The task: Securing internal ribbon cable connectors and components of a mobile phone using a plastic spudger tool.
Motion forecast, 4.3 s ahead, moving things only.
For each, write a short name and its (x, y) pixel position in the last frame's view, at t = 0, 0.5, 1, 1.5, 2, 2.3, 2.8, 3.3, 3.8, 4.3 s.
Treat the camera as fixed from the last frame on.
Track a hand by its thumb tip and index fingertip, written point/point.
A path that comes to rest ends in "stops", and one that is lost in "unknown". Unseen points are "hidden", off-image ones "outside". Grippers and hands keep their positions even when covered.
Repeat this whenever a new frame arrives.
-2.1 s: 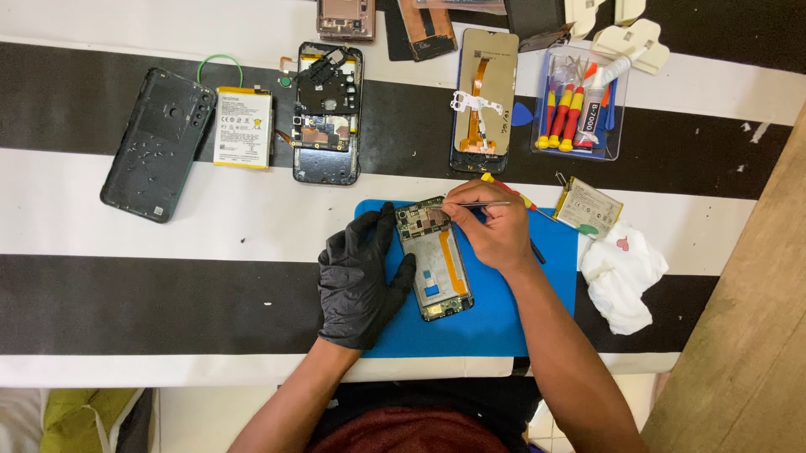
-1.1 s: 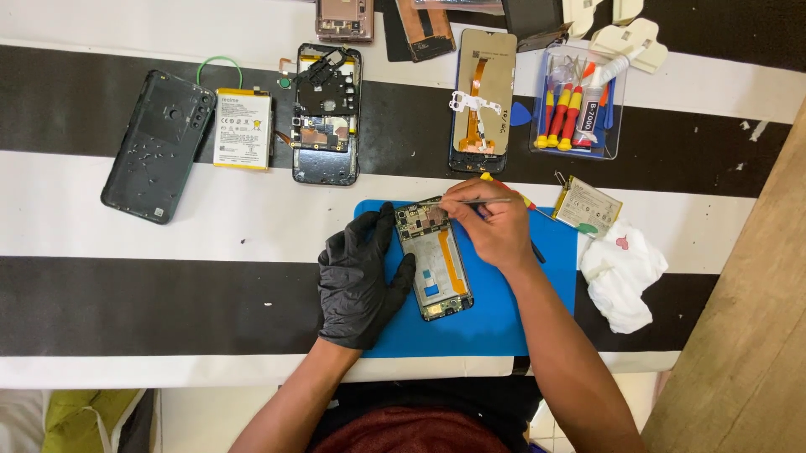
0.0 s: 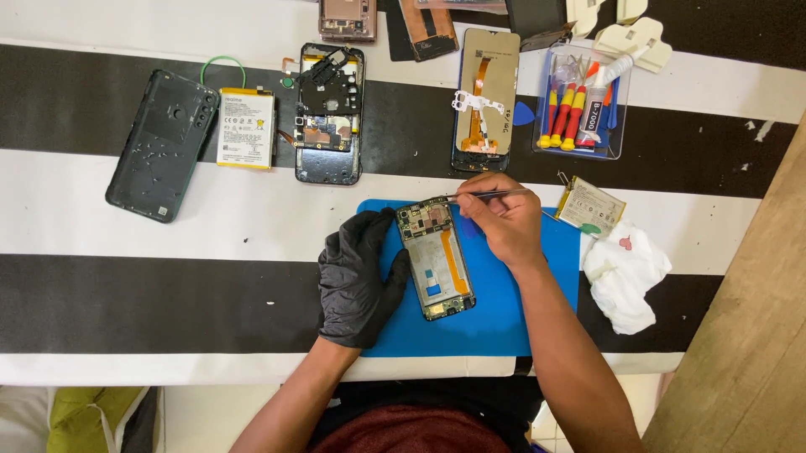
metal tweezers: (489, 194) (504, 201) (497, 202) (491, 208) (484, 217) (474, 220) stops
left hand: (399, 255)/(390, 213) (402, 252)/(395, 218) (404, 252)/(397, 222) (400, 254)/(390, 216) (399, 253)/(384, 207) (402, 249)/(383, 200) (405, 240)/(404, 198) stops
right hand: (462, 197)/(460, 193) (479, 198)/(478, 203) (475, 200)/(473, 207) (472, 204)/(472, 209) (456, 218)/(456, 223) (447, 220)/(447, 227) stops

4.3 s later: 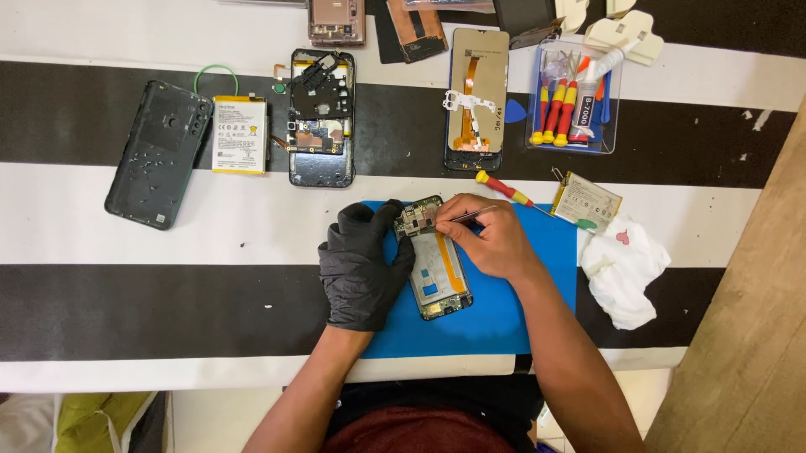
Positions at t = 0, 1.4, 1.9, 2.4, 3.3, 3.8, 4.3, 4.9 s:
metal tweezers: (463, 218) (448, 224) (444, 222) (444, 222) (446, 222) (444, 224) (486, 203) (491, 195)
left hand: (402, 241)/(397, 205) (383, 234)/(385, 210) (383, 233)/(385, 211) (384, 234)/(385, 211) (393, 239)/(388, 213) stops
right hand: (438, 220)/(438, 226) (421, 222)/(420, 229) (420, 222)/(418, 227) (420, 221)/(417, 227) (422, 223)/(419, 226) (421, 222)/(415, 225) (456, 204)/(455, 205) (469, 188)/(465, 195)

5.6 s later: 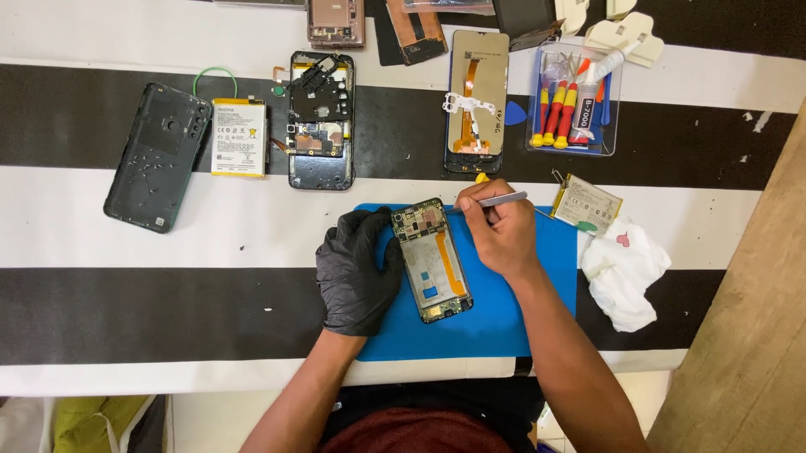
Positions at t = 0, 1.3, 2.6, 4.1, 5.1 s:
left hand: (390, 241)/(388, 212) (390, 236)/(388, 210) (381, 240)/(394, 216) (401, 236)/(402, 206) (404, 240)/(412, 201)

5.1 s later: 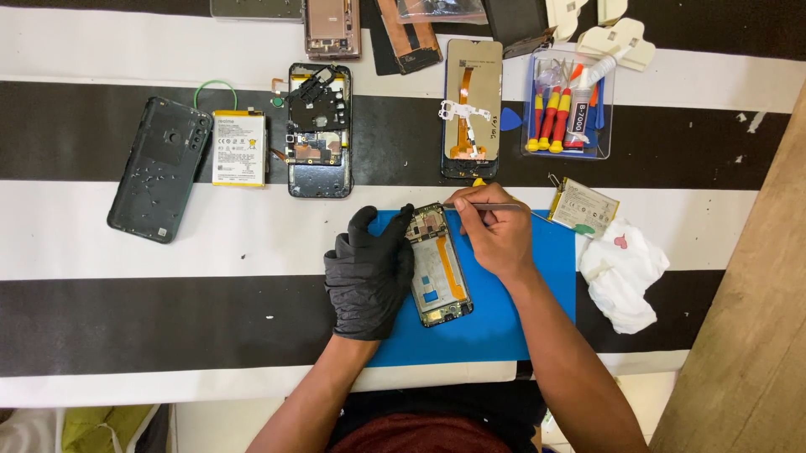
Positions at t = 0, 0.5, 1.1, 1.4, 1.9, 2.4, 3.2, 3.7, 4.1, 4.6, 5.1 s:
metal tweezers: (485, 206) (486, 206) (489, 202) (490, 201) (496, 200) (513, 201) (540, 195) (549, 188) (539, 190) (491, 210) (495, 227)
left hand: (401, 246)/(409, 208) (401, 247)/(413, 209) (403, 249)/(417, 209) (403, 249)/(418, 211) (396, 244)/(390, 202) (401, 243)/(393, 207) (399, 245)/(392, 207) (399, 247)/(395, 210) (398, 245)/(389, 213) (390, 241)/(389, 232) (390, 241)/(389, 233)
right hand: (459, 199)/(456, 205) (459, 197)/(457, 207) (464, 197)/(461, 202) (467, 197)/(465, 202) (473, 193)/(470, 199) (494, 190)/(494, 200) (519, 183)/(516, 188) (534, 177)/(534, 182) (516, 181)/(517, 188) (466, 203)/(466, 211) (473, 216)/(475, 226)

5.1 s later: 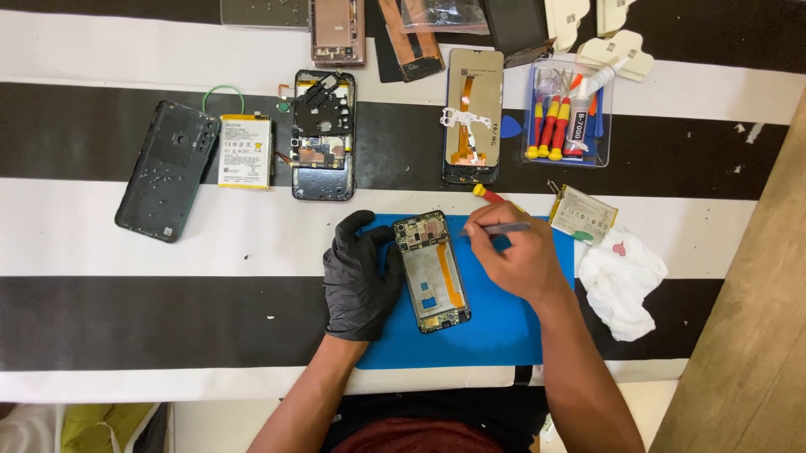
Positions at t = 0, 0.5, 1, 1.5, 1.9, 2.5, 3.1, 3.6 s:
metal tweezers: (494, 230) (492, 246) (491, 243) (500, 245) (517, 240) (513, 240) (515, 242) (511, 237)
left hand: (390, 243)/(389, 236) (390, 242)/(389, 236) (389, 243)/(390, 234) (391, 245)/(393, 233) (391, 246)/(392, 234) (391, 247)/(392, 234) (402, 267)/(396, 234) (392, 264)/(388, 233)
right hand: (472, 219)/(473, 229) (478, 235)/(475, 247) (468, 239)/(468, 245) (477, 234)/(477, 242) (497, 229)/(499, 240) (492, 230)/(493, 240) stops

